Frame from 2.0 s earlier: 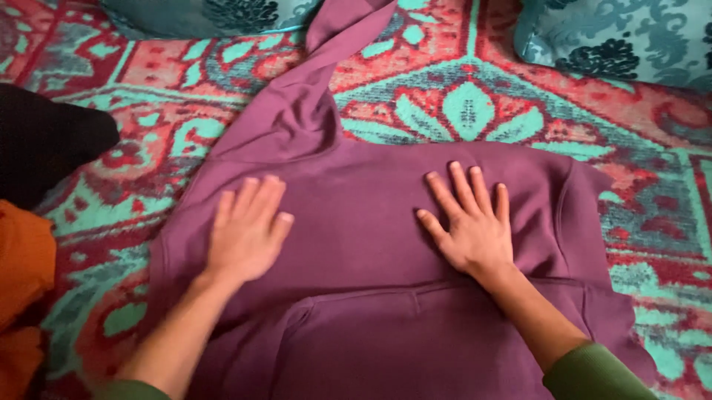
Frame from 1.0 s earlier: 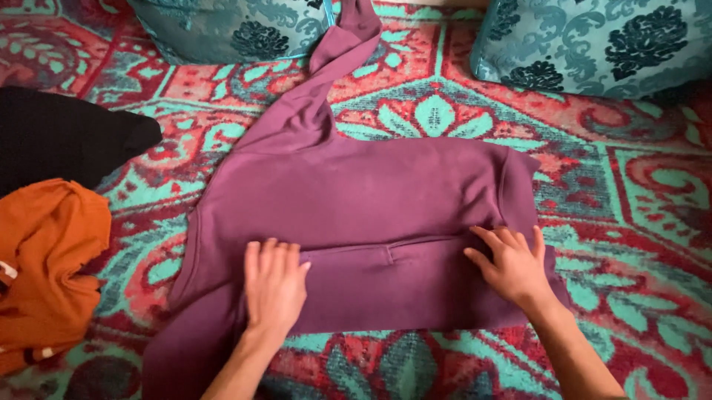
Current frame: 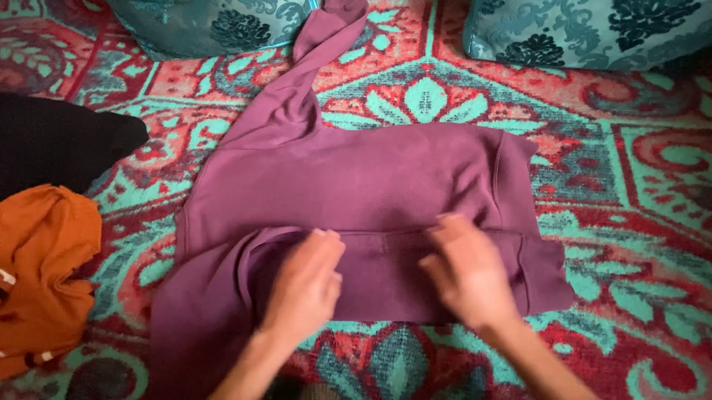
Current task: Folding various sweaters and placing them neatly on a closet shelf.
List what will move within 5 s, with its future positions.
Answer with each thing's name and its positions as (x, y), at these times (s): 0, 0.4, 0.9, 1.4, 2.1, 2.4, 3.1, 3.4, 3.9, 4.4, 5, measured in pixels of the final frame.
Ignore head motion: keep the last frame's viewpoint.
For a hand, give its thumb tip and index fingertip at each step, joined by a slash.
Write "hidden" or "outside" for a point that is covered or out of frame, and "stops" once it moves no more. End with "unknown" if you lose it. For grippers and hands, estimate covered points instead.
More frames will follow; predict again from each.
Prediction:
purple sweatshirt with white lettering: (356, 217) (346, 224) (352, 233) (332, 236) (347, 221) (355, 218) (349, 222) (354, 224) (347, 226) (349, 224) (358, 216)
left hand: (333, 274)/(341, 245) (261, 289)/(263, 264) (180, 330)/(191, 319) (309, 303)/(288, 320) (187, 278)/(179, 264) (208, 265)/(194, 266) (192, 307)/(197, 279) (210, 306)/(210, 264) (220, 300)/(244, 270) (216, 304)/(230, 265) (181, 295)/(193, 275)
right hand: (427, 260)/(433, 232) (429, 264)/(439, 225) (275, 338)/(291, 309) (391, 287)/(356, 295) (409, 211)/(406, 194) (449, 255)/(447, 229) (485, 286)/(463, 263) (465, 317)/(444, 257) (545, 252)/(520, 255) (546, 273)/(546, 279) (298, 261)/(294, 236)

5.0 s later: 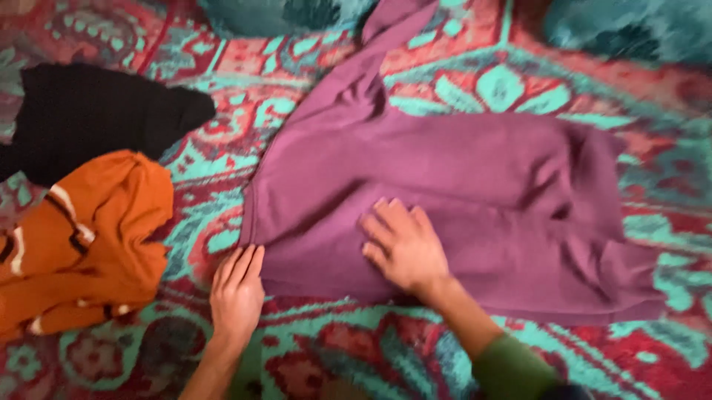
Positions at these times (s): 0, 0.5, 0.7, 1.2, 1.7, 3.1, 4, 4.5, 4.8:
purple sweatshirt with white lettering: (428, 206) (427, 202) (419, 208) (428, 208) (440, 197) (413, 242) (421, 246) (430, 248) (431, 248)
left hand: (249, 268)/(260, 250) (388, 238)/(395, 212) (381, 238)/(376, 203) (379, 238)/(375, 203) (387, 126)/(397, 111) (344, 277)/(360, 257) (421, 249)/(419, 214) (318, 211)/(313, 204) (287, 222)/(284, 213)
right hand: (365, 245)/(363, 220) (411, 227)/(403, 210) (484, 255)/(491, 213) (495, 246)/(493, 216) (519, 135)/(526, 106) (592, 316)/(569, 284) (538, 235)/(573, 211) (364, 199)/(383, 205) (367, 236)/(382, 237)

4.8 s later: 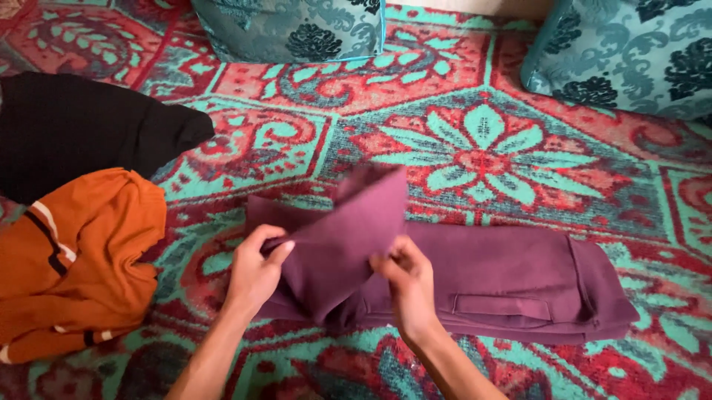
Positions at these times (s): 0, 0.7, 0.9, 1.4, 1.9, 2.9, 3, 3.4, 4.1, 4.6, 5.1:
left hand: (289, 244)/(286, 236) (303, 253)/(302, 248) (300, 251)/(301, 247) (289, 246)/(288, 240) (280, 250)/(283, 238) (322, 260)/(314, 233) (320, 260)/(312, 231) (319, 260)/(311, 232) (265, 235)/(269, 231) (378, 237)/(380, 224) (401, 269)/(394, 233)
right hand: (372, 260)/(386, 262) (484, 259)/(569, 241) (499, 276)/(506, 222) (573, 273)/(565, 267) (580, 277)/(579, 277) (369, 315)/(386, 330) (369, 342)/(378, 343) (426, 314)/(440, 325) (560, 295)/(555, 285) (586, 278)/(607, 277) (626, 297)/(686, 264)

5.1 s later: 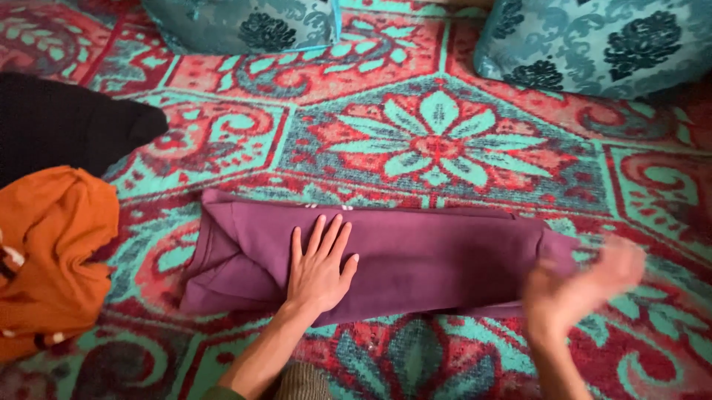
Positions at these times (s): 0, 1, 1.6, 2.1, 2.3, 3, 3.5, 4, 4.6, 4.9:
purple sweatshirt with white lettering: (373, 259) (374, 260) (386, 261) (383, 255) (358, 254) (339, 257) (346, 259) (349, 260) (441, 256) (402, 239)
left hand: (355, 258)/(348, 222) (383, 260)/(380, 223) (482, 285)/(492, 255) (446, 209)/(475, 213) (444, 224)/(439, 219) (416, 251)/(411, 219) (417, 252)/(398, 217) (393, 258)/(378, 226) (410, 264)/(422, 253) (358, 193)/(391, 191)
right hand: (557, 272)/(603, 236) (526, 240)/(559, 220) (538, 271)/(544, 270) (526, 258)/(542, 236) (382, 289)/(418, 225) (416, 270)/(417, 232) (463, 206)/(469, 194) (445, 254)/(451, 253) (533, 247)/(551, 245) (406, 249)/(445, 244)

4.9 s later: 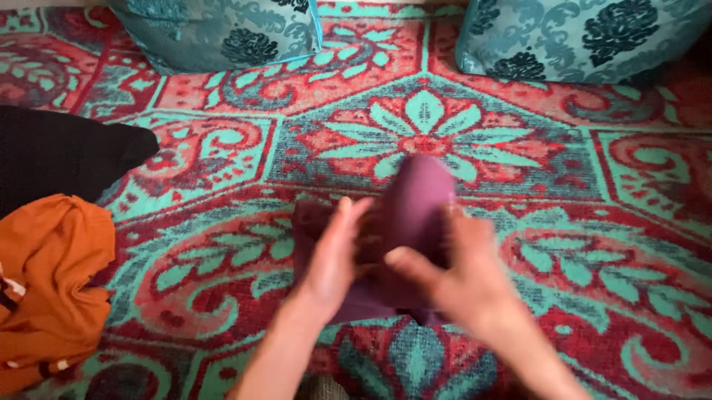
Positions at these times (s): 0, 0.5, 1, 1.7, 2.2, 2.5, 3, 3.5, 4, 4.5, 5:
purple sweatshirt with white lettering: (389, 244) (344, 259) (344, 258) (316, 229) (348, 270) (352, 266) (349, 271) (355, 276) (351, 229) (333, 213) (189, 75)
left hand: (340, 203)/(376, 197) (337, 246)/(334, 208) (328, 242)/(318, 215) (235, 237)/(258, 224) (345, 263)/(337, 227) (345, 256)/(334, 220) (338, 255)/(316, 222) (333, 256)/(328, 263) (315, 213)/(316, 212) (305, 192)/(309, 193) (68, 84)/(132, 98)
right hand: (393, 255)/(432, 246) (350, 272)/(350, 233) (363, 245)/(413, 227) (325, 313)/(292, 289) (360, 269)/(364, 232) (366, 261)/(368, 224) (361, 269)/(368, 230) (381, 266)/(392, 279) (385, 213)/(401, 212) (363, 201)/(373, 208) (448, 27)/(327, 157)

